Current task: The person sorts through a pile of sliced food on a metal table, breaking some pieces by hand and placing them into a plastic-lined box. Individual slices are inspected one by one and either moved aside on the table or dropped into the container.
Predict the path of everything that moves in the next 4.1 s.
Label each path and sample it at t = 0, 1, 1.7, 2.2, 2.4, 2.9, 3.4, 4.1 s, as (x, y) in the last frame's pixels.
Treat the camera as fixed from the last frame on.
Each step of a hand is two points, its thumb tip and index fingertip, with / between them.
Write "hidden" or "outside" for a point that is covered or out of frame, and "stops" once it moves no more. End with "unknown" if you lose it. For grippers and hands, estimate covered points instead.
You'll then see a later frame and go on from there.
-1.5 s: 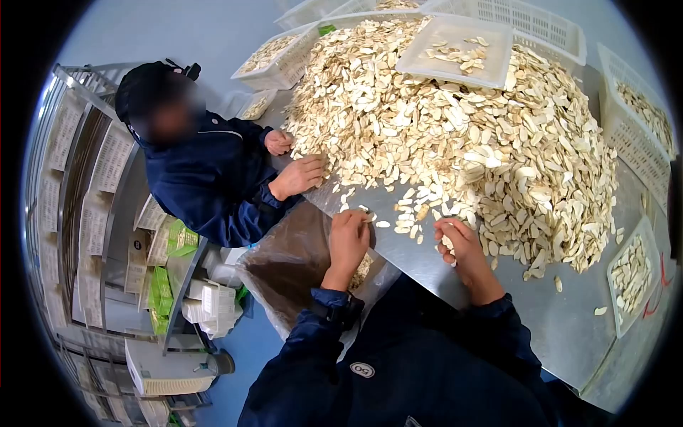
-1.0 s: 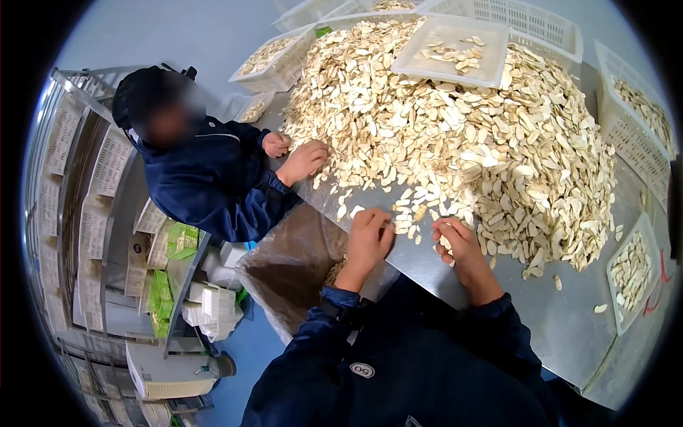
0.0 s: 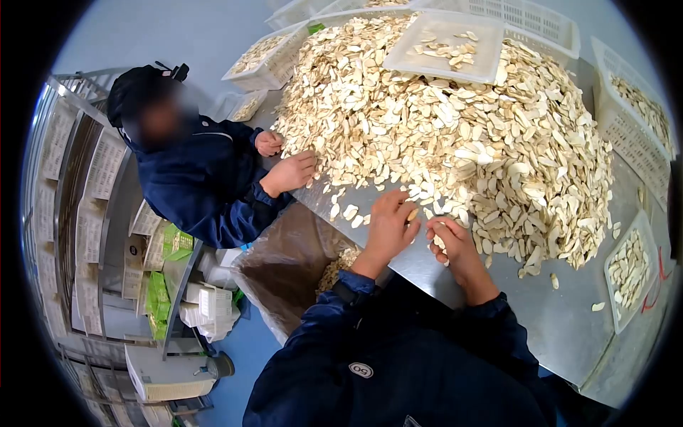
small pale dried slice: hidden hidden (429, 197) (434, 220) (434, 220) hidden hidden hidden
left hand: (417, 220)/(411, 207) (412, 209)/(408, 201) (425, 208)/(425, 208) (423, 219)/(423, 214) (427, 224)/(429, 218) (407, 195)/(409, 183) (412, 179)/(416, 171) (414, 190)/(414, 189)
right hand: (436, 225)/(427, 227) (439, 222)/(431, 223) (442, 219)/(434, 218) (439, 226)/(434, 220) (439, 226)/(434, 221) (447, 216)/(442, 219) (443, 222)/(435, 218) (439, 223)/(435, 224)

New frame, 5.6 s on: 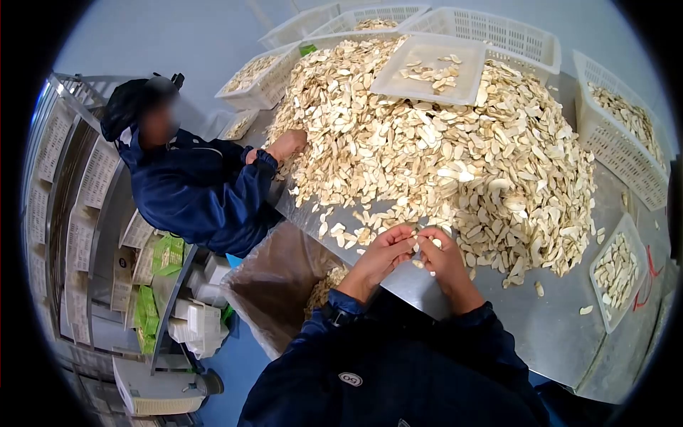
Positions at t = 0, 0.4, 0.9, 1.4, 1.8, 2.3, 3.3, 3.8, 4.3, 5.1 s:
handful of pale dried slices: (430, 254) (429, 253) (435, 250) (437, 250) (428, 252) (438, 248) (449, 239) (477, 229) (488, 228) (477, 231)
small cluster of dried slices: hidden hidden (389, 248) (389, 248) (389, 248) (363, 241) (319, 228) (341, 282) hidden hidden
left hand: (412, 239)/(414, 233) (418, 241)/(420, 234) (382, 219)/(385, 213) (384, 215)/(384, 213) (399, 226)/(402, 219) (389, 237)/(387, 230) (358, 235)/(353, 226) (341, 232)/(337, 229) (449, 233)/(451, 217) (380, 221)/(378, 209)
right hand: (420, 238)/(417, 238) (421, 236)/(418, 235) (431, 234)/(429, 230) (434, 231)/(430, 230) (427, 231)/(419, 236) (438, 227)/(431, 231) (452, 222)/(444, 226) (486, 210)/(475, 213) (497, 210)/(488, 210) (484, 212)/(475, 212)

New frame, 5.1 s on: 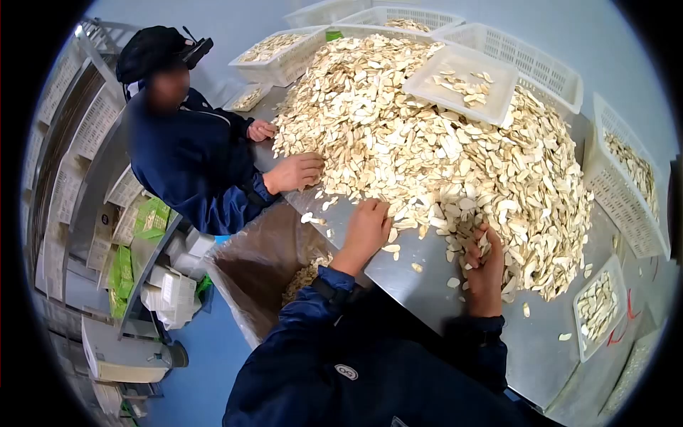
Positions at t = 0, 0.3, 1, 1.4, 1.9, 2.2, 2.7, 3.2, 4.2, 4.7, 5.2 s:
handful of pale dried slices: (482, 246) (481, 247) (480, 247) (478, 246) (477, 247) (459, 252) (451, 256) stops
long pale dried slice: hidden (380, 218) (379, 208) (392, 208) (410, 209) (424, 209) hidden hidden hidden hidden hidden
left hand: (388, 219)/(388, 207) (382, 225)/(377, 213) (375, 208)/(375, 198) (385, 198)/(381, 194) (409, 107)/(408, 103) (409, 170)/(438, 176) (377, 191)/(388, 191) (382, 235)/(379, 227) (387, 240)/(385, 229) (363, 228)/(362, 219) (390, 240)/(394, 233)
right hand: (492, 229)/(483, 227) (490, 230)/(481, 228) (488, 231)/(479, 229) (487, 231)/(478, 230) (485, 231)/(476, 230) (465, 237)/(456, 237) (455, 238)/(443, 240) stops

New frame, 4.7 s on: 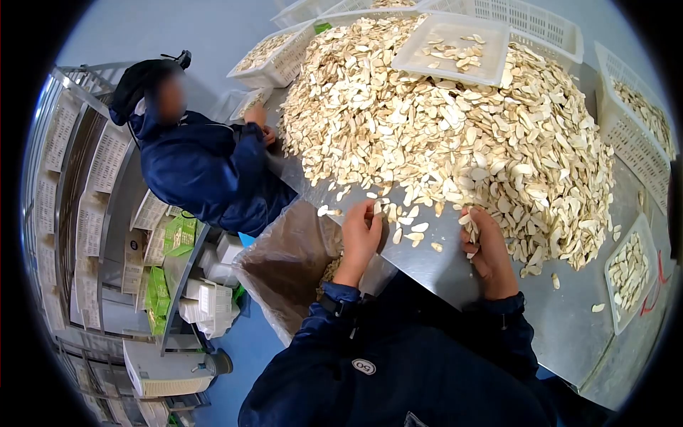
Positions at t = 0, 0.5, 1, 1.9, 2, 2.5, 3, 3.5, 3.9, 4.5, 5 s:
oval pale dried slice: (419, 227) (419, 227) (419, 227) (420, 251) (440, 276) (440, 276) hidden hidden hidden hidden hidden
left hand: (376, 214)/(373, 205) (405, 222)/(408, 214) (403, 220)/(402, 214) (427, 227)/(425, 218) (422, 217)/(419, 211) (395, 210)/(395, 205) (456, 284)/(456, 279) (408, 223)/(405, 221) (415, 198)/(408, 189) (374, 182)/(381, 182) (374, 190)/(384, 186)

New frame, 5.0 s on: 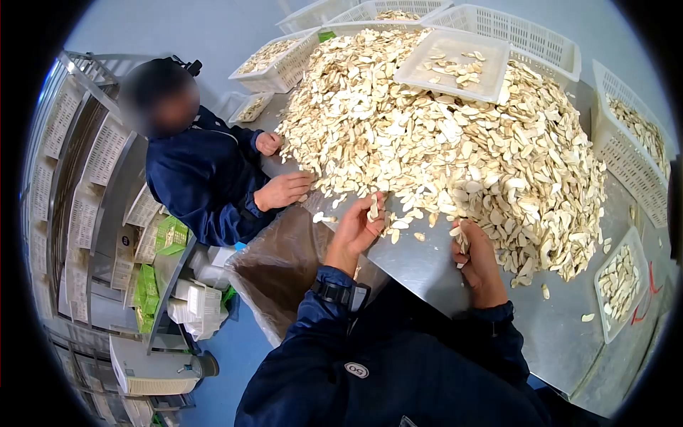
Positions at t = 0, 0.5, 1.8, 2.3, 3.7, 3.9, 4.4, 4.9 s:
handful of pale dried slices: (460, 238) (460, 238) (457, 240) (457, 240) hidden (452, 233) (604, 255) hidden
narrow pale dried slice: (374, 209) (428, 251) hidden hidden hidden hidden hidden hidden
left hand: (371, 199)/(380, 195) (433, 232)/(441, 242) (442, 242)/(449, 254) (441, 241)/(447, 254) (466, 258)/(470, 247) (460, 266)/(464, 257) (431, 318)/(418, 316) (387, 338)/(395, 328)
right hand: (464, 223)/(456, 226) (464, 221)/(455, 225) (461, 223)/(454, 226) (462, 224)/(454, 226) (455, 252)/(446, 241) (462, 229)/(449, 228) (617, 251)/(606, 249) (551, 254)/(552, 243)

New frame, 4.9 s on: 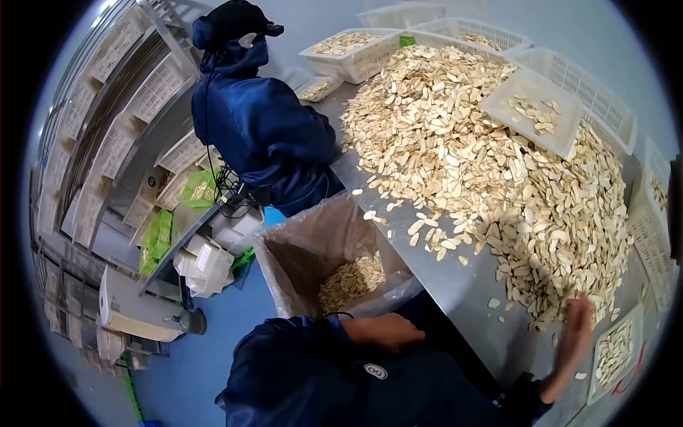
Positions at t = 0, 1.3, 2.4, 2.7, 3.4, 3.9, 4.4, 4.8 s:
left hand: (408, 348)/(417, 341) (419, 353)/(432, 337) (423, 352)/(436, 336) (421, 326)/(427, 310) (380, 355)/(390, 333) (380, 348)/(392, 330) (420, 277)/(421, 267) (447, 218)/(447, 209)
right hand: (574, 306)/(576, 297) outside (540, 401)/(516, 406) (514, 329)/(511, 321) (447, 371)/(449, 350) (456, 415)/(463, 390) (463, 399)/(461, 385) (452, 302)/(446, 293)

